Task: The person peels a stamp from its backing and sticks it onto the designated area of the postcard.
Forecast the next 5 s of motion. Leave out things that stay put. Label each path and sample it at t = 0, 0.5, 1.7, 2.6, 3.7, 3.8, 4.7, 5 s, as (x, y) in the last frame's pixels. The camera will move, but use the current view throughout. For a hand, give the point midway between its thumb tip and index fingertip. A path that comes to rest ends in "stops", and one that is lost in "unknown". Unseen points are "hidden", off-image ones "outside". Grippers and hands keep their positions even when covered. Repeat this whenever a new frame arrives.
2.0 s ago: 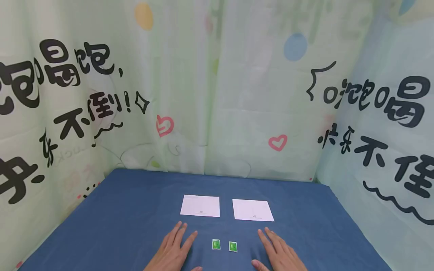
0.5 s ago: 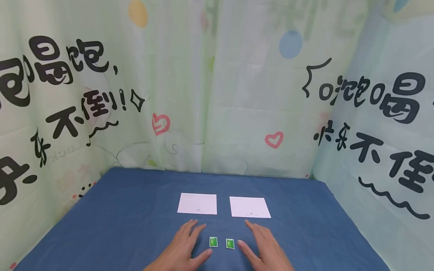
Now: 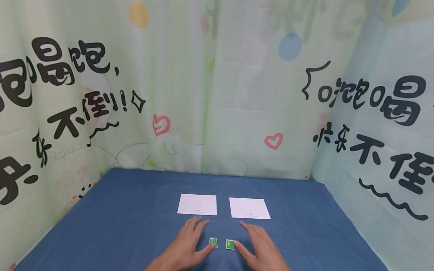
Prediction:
left hand: (218, 230) (223, 224) (233, 215) (238, 211) stops
right hand: (241, 231) (239, 232) (234, 234) (236, 240) stops

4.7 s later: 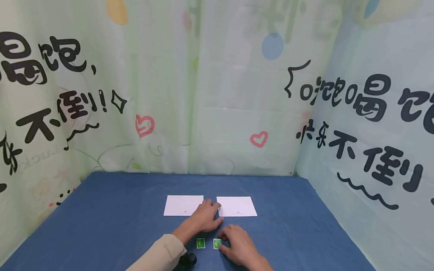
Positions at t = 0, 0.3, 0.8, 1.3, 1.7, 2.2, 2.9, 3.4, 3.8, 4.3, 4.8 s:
green postage stamp: (217, 244) (217, 244) (217, 244) (218, 245) (218, 246) (220, 244) (217, 237) (217, 228) (221, 218) (220, 210) (220, 204)
left hand: (227, 210) (227, 212) (227, 212) (227, 211) (226, 212) (225, 210) (224, 209) (222, 206) (219, 203) (214, 198) (216, 197)
right hand: (223, 240) (223, 241) (223, 241) (225, 241) (226, 240) (228, 238) (224, 233) (226, 225) (230, 216) (229, 209) (231, 203)

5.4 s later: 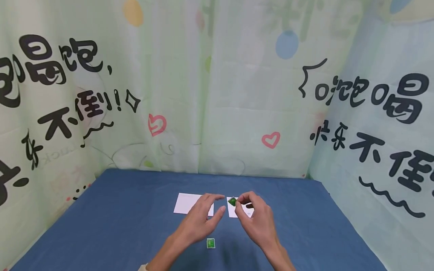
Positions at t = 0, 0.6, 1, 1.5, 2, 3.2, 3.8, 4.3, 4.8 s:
green postage stamp: (233, 202) (232, 202) (228, 205) (225, 206) (224, 205) (224, 207) (224, 209) (224, 208) (221, 205)
left hand: (231, 202) (235, 209) (235, 209) (233, 210) (232, 208) (231, 212) (228, 213) (226, 213) (222, 210)
right hand: (243, 201) (242, 203) (239, 206) (233, 209) (232, 207) (232, 209) (238, 207) (241, 205) (244, 203)

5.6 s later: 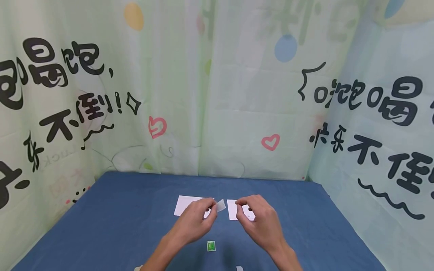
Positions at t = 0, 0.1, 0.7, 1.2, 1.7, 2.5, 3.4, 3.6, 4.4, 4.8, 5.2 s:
green postage stamp: (220, 205) (220, 205) (223, 206) (223, 208) (223, 209) (225, 209) (237, 202) (240, 200) (255, 194) (259, 195) (259, 197)
right hand: (243, 205) (242, 205) (233, 213) (230, 214) (231, 213) (235, 210) (246, 203) (249, 201) (264, 196) stops

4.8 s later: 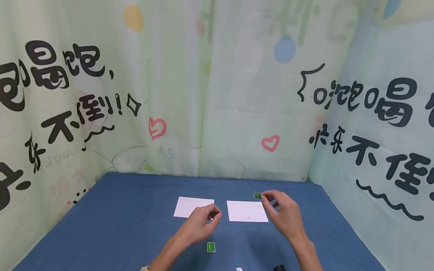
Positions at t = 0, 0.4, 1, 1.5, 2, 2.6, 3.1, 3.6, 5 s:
green postage stamp: (258, 196) (259, 198) (259, 202) (260, 203) stops
left hand: (228, 215) (228, 215) (231, 215) (236, 211) (235, 210) (234, 210) (235, 209) (236, 210) (235, 212)
right hand: (267, 196) (267, 197) (266, 200) stops

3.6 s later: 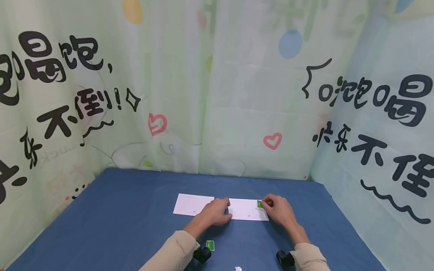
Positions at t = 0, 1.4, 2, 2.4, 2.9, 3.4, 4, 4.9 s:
right hand: (267, 202) (268, 202) (268, 201) (267, 201) (267, 201) (267, 200) (267, 201) (259, 207)

